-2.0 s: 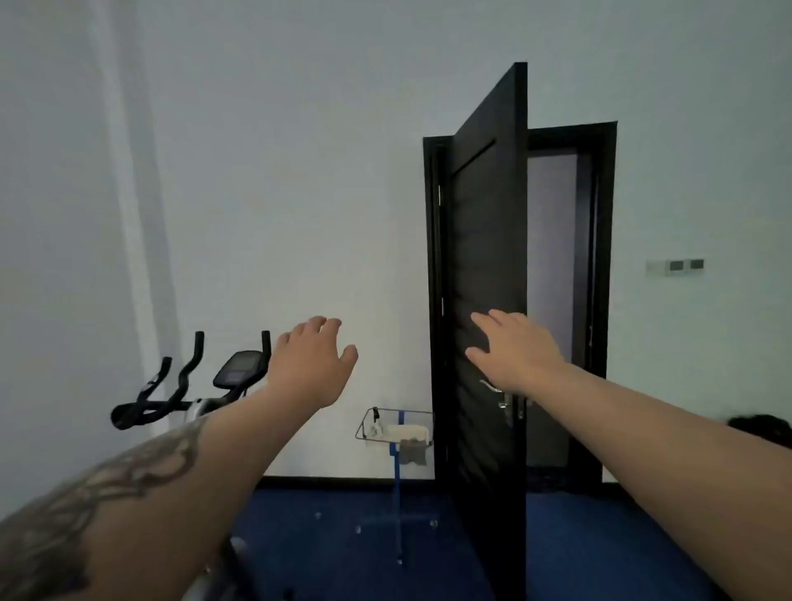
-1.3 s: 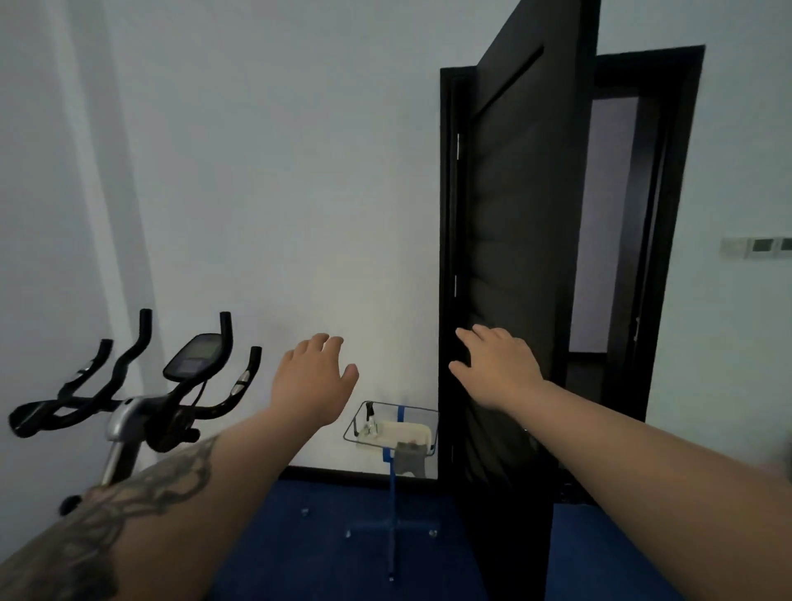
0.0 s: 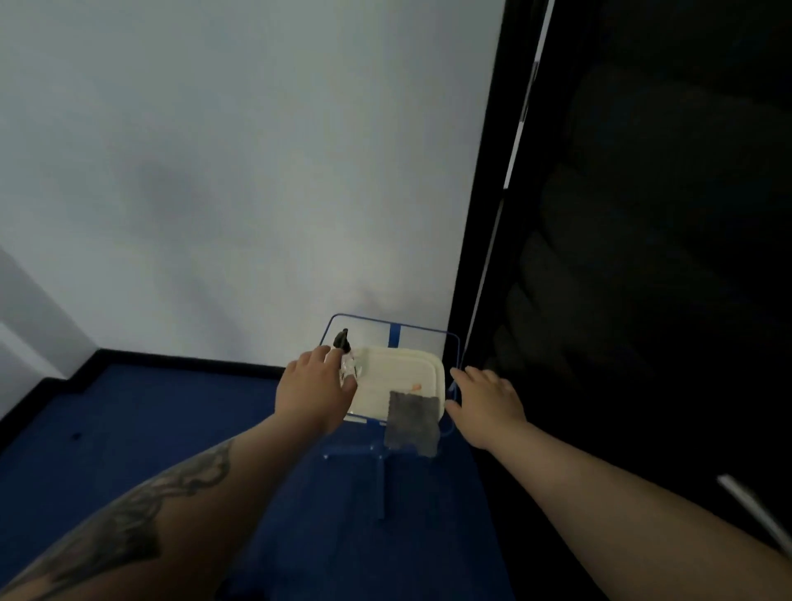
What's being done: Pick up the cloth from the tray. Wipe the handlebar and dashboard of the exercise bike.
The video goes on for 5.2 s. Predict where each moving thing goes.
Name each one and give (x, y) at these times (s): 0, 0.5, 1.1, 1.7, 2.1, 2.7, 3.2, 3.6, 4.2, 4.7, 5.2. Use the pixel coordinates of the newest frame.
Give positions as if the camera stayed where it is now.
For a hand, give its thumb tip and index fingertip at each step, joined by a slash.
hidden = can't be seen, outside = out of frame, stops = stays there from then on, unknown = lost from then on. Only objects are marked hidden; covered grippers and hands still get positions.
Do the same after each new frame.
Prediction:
small gray cleaning cloth: (412, 423) (412, 423) (411, 416) (385, 322) (309, 232) (11, 281) outside outside outside outside outside
left hand: (351, 370)/(341, 349) (380, 397)/(375, 386) (373, 419)/(368, 409) (327, 313)/(320, 306) (196, 226)/(180, 217) outside unknown
right hand: (448, 392)/(452, 362) (422, 408)/(429, 392) (420, 418)/(425, 428) (387, 297)/(393, 304) (304, 176)/(313, 190) outside outside outside outside outside outside

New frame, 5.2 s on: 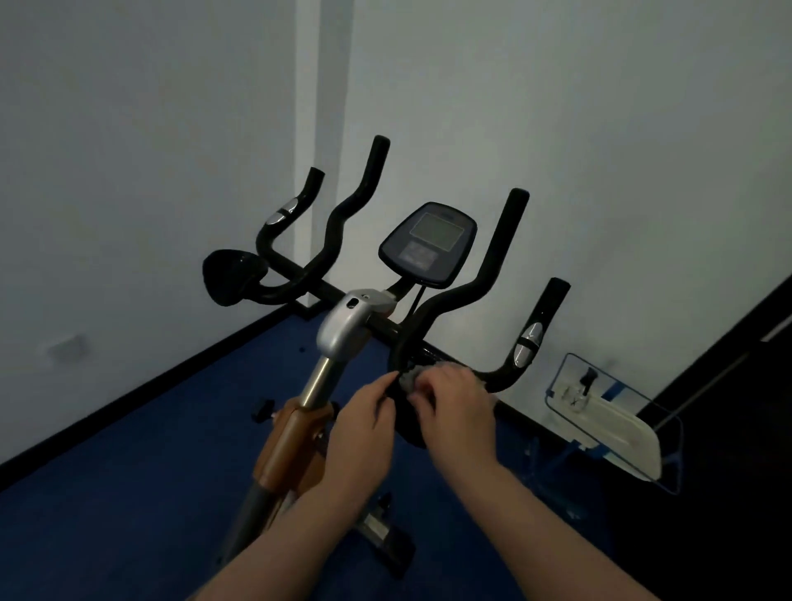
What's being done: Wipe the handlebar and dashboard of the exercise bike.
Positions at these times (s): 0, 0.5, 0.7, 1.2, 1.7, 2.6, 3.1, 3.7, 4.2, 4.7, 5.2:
small gray cleaning cloth: (416, 377) (442, 384) (439, 386) (430, 376) (439, 370) (435, 373) (440, 379) (463, 421) (431, 373) (419, 385) (430, 380)
left hand: (389, 396)/(397, 370) (379, 397)/(395, 376) (378, 395)/(397, 374) (398, 386)/(405, 371) (397, 388)/(407, 370) (404, 375)/(408, 360) (405, 375)/(410, 359) (406, 377)/(412, 360) (386, 385)/(404, 377) (379, 382)/(401, 375) (398, 381)/(413, 369)
right hand: (414, 390)/(417, 387) (408, 434)/(411, 429) (414, 435)/(417, 432) (427, 389)/(429, 384) (436, 367)/(438, 364) (435, 352)/(439, 359) (450, 357)/(449, 368) (467, 388)/(470, 402) (420, 408)/(422, 402) (415, 409)/(415, 398) (423, 384)/(423, 374)

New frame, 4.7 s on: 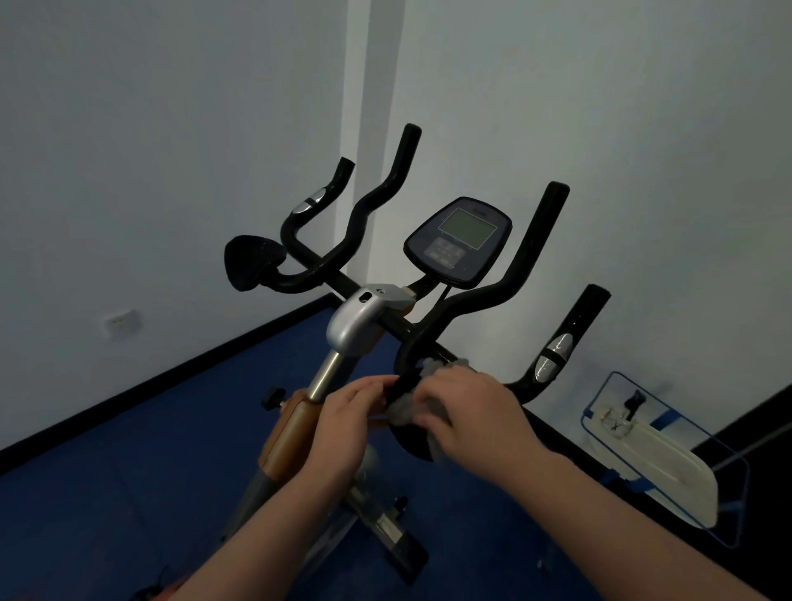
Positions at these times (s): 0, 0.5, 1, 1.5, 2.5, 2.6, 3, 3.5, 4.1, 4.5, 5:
small gray cleaning cloth: (421, 390) (431, 386) (444, 389) (460, 401) (453, 366) (463, 374) (463, 369) (483, 383) (566, 320) (565, 316) (575, 285)
left hand: (377, 382)/(403, 378) (398, 383)/(415, 372) (413, 388)/(417, 361) (433, 377)/(438, 357) (436, 361)/(435, 366) (437, 362)/(437, 365) (440, 365)/(439, 370) (464, 365)/(465, 369) (488, 345)/(488, 352) stops
right hand: (413, 415)/(415, 404) (423, 389)/(425, 379) (448, 376)/(448, 369) (457, 392)/(458, 386) (446, 356)/(447, 363) (459, 372)/(456, 367) (456, 369)/(453, 363) (493, 390)/(476, 376) (555, 344)/(545, 334) (562, 340)/(547, 329) (601, 284)/(587, 279)

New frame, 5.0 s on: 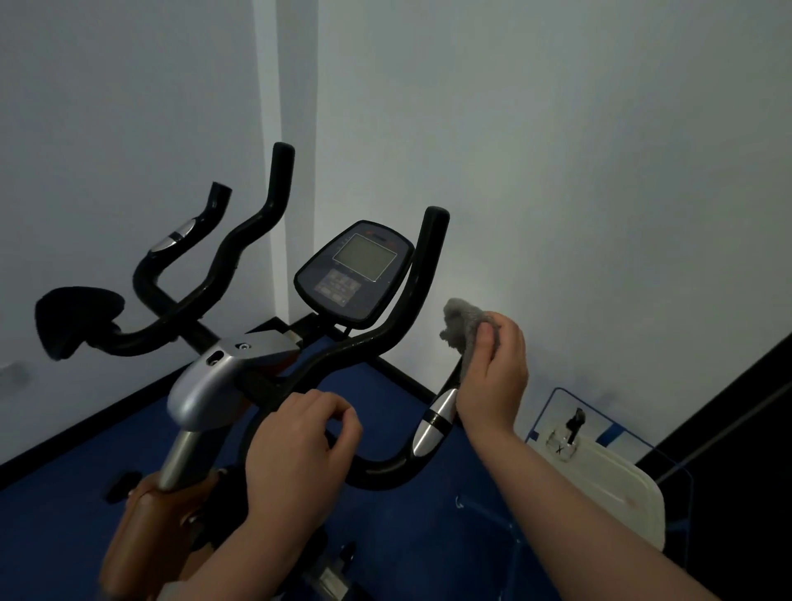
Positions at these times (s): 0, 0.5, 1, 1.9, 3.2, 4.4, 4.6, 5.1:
small gray cleaning cloth: (463, 327) (446, 366) (390, 453) (337, 460) (417, 413) (429, 397) (403, 431) (346, 458)
left hand: (350, 418)/(350, 429) (353, 418)/(353, 429) (295, 425)/(298, 432) (271, 434)/(272, 439) (346, 407)/(346, 419) (342, 408)/(344, 421) (336, 405)/(338, 416) (287, 421)/(299, 419)
right hand: (489, 326)/(477, 319) (425, 395)/(439, 352) (409, 491)/(390, 426) (324, 470)/(327, 449) (416, 420)/(404, 417) (443, 427)/(419, 408) (425, 456)/(406, 434) (349, 493)/(336, 441)

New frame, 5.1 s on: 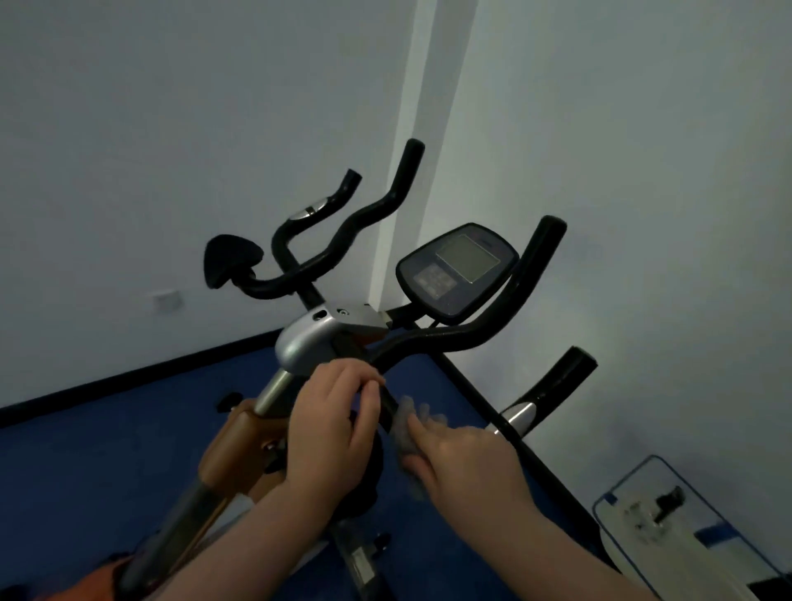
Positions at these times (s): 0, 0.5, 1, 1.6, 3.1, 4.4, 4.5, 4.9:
small gray cleaning cloth: (410, 435) (388, 415) (389, 342) (348, 361) (448, 337) (368, 347) (393, 381) (366, 350)
left hand: (369, 380)/(379, 384) (324, 388)/(331, 396) (328, 392)/(327, 393) (328, 419)/(327, 400) (393, 364)/(393, 333) (358, 400)/(346, 368) (361, 407)/(347, 369) (320, 378)/(345, 367)
right hand: (405, 468)/(404, 417) (381, 411)/(387, 373) (379, 345)/(384, 323) (354, 362)/(349, 357) (448, 326)/(448, 311) (357, 354)/(355, 342) (376, 349)/(368, 337) (351, 362)/(352, 348)

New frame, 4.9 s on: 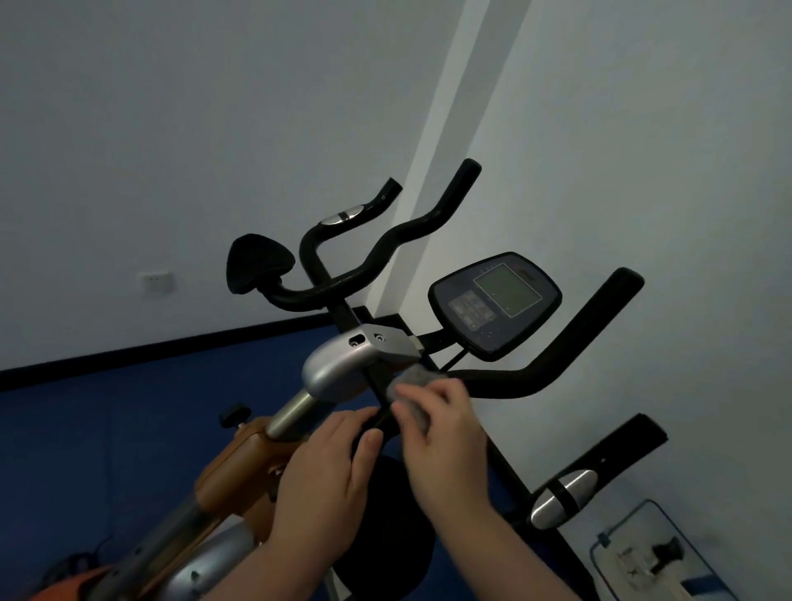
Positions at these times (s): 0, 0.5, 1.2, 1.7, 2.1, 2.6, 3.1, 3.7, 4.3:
small gray cleaning cloth: (412, 388) (404, 395) (478, 428) (504, 426) (615, 304) (622, 321) (557, 364) (548, 353) (540, 383)
left hand: (375, 426)/(389, 406) (373, 427)/(387, 410) (377, 434)/(379, 411) (469, 389)/(467, 362) (473, 393)/(469, 347) (472, 395)/(464, 350) (476, 397)/(466, 352) (470, 396)/(463, 350) (453, 402)/(444, 363)
right hand: (396, 402)/(396, 383) (393, 407)/(390, 390) (467, 382)/(456, 373) (495, 383)/(488, 376) (632, 280)/(634, 258) (645, 290)/(656, 270) (588, 355)/(570, 353) (541, 341)/(524, 344) (551, 340)/(545, 330)

